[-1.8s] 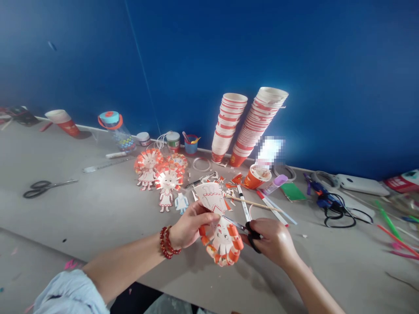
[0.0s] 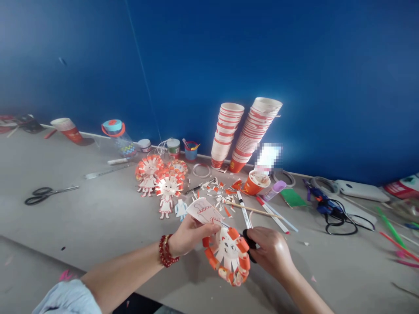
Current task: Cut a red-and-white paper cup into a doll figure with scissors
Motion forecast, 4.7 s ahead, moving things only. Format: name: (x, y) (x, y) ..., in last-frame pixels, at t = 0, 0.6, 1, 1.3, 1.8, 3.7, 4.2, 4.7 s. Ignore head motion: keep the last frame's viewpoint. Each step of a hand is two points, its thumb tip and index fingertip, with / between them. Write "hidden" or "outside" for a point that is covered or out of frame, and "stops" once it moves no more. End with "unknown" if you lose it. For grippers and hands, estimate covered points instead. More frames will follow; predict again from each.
red-and-white paper cup doll: (221, 240) (223, 244) (220, 237) (218, 220) (235, 234) (234, 239) stops
black-handled scissors: (244, 235) (248, 235) (253, 249) (260, 225) (265, 224) hidden (256, 231) (257, 231)
left hand: (219, 226)/(219, 228) (221, 229)/(222, 229) (220, 225)/(220, 227) (215, 213)/(217, 210) (225, 227)/(226, 224) (230, 236)/(228, 236) (232, 237)/(226, 240) (229, 230)/(222, 245)
right hand: (248, 238)/(252, 248) (251, 234)/(258, 247) (237, 246)/(250, 255) (261, 236)/(243, 228) (249, 229)/(251, 223) unknown

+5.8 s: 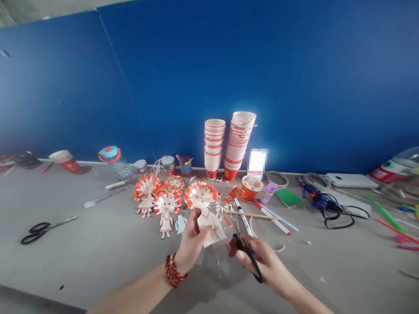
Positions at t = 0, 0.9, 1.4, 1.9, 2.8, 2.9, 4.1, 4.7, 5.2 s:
black-handled scissors: (243, 247) (230, 254) (229, 253) (230, 252) (233, 247) stops
left hand: (211, 224)/(206, 211) (205, 224)/(193, 210) (208, 222)/(198, 210) (209, 220)/(208, 218) (218, 221)/(215, 217) (218, 220)/(214, 215) (219, 224)/(216, 215) (219, 224)/(218, 217) (219, 225)/(217, 219)
right hand: (236, 249)/(234, 251) (224, 260)/(229, 271) (223, 259)/(234, 272) (224, 259)/(238, 271) (227, 254)/(238, 266) (227, 253)/(239, 265) (229, 254)/(235, 265) (228, 255)/(236, 265) (230, 255)/(226, 260)

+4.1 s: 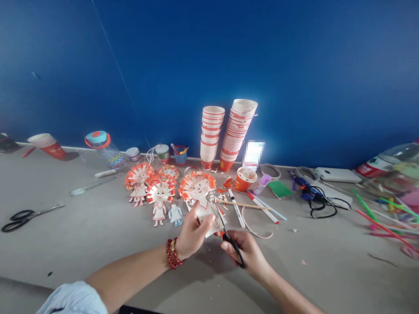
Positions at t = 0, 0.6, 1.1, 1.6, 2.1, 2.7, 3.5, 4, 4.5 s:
red-and-white paper cup doll: (201, 199) (201, 198) (202, 199) (203, 200) (204, 200) (205, 201) (204, 201) (211, 208) (209, 248)
black-handled scissors: (227, 235) (227, 235) (227, 235) (228, 235) (228, 234) (230, 234) (234, 231) (257, 230) (258, 222)
left hand: (213, 214)/(210, 205) (213, 213)/(212, 207) (213, 215)/(211, 209) (216, 215)/(213, 208) (215, 217)/(212, 210) (214, 218)/(214, 209) (211, 217)/(208, 207) (222, 234)/(225, 223) (214, 227)/(225, 236)
right hand: (221, 242)/(226, 251) (221, 243)/(227, 251) (223, 243)/(218, 247) (222, 242)/(220, 247) (222, 242)/(226, 251) (224, 242)/(235, 251) (226, 243)/(226, 244) (236, 233)/(240, 229) (248, 236)/(243, 231)

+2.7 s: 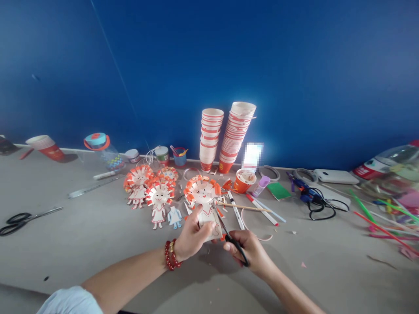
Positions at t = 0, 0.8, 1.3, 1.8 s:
red-and-white paper cup doll: (204, 203) (204, 203) (211, 210) (208, 251)
black-handled scissors: (229, 236) (234, 234) (256, 232) (257, 224)
left hand: (214, 220)/(213, 211) (211, 219)/(208, 209) (221, 237)/(224, 225) (214, 229)/(224, 238)
right hand: (223, 245)/(234, 254) (225, 245)/(225, 247) (235, 235)/(239, 231) (247, 238)/(243, 233)

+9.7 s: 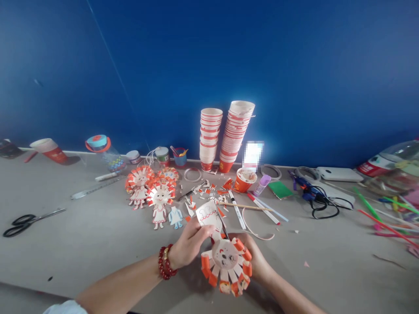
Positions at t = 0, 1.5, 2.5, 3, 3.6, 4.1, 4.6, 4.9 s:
red-and-white paper cup doll: (221, 250) (214, 242) (213, 245) (213, 246) (211, 244) (203, 247) (198, 247) (196, 248)
black-handled scissors: (225, 230) (232, 237) (235, 236) (235, 236) (235, 235) (236, 236) stops
left hand: (212, 225)/(213, 237) (212, 219)/(214, 223) (216, 225)/(211, 233) (215, 226)/(210, 234) (215, 225)/(206, 232) (212, 228)/(212, 232) (211, 230)/(208, 234) (210, 231)/(207, 235)
right hand: (226, 254)/(237, 257) (222, 245)/(231, 255) (224, 239)/(229, 250) (224, 241)/(231, 252) (227, 239)/(239, 252) (228, 245)/(244, 251) (229, 249)/(249, 252) (230, 252)/(251, 249)

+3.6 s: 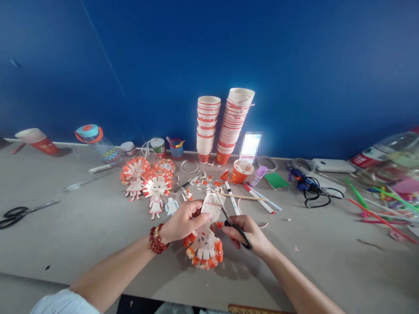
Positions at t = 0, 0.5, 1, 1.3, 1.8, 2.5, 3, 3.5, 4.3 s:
red-and-white paper cup doll: (206, 233) (199, 236) (194, 236) (192, 236) stops
right hand: (222, 227)/(234, 240) (224, 234)/(239, 238) (225, 237)/(243, 239) (225, 240)/(245, 237) (224, 239)/(246, 236) (225, 238)/(245, 238) (224, 241)/(245, 237) (222, 242)/(242, 239) (220, 242)/(239, 239)

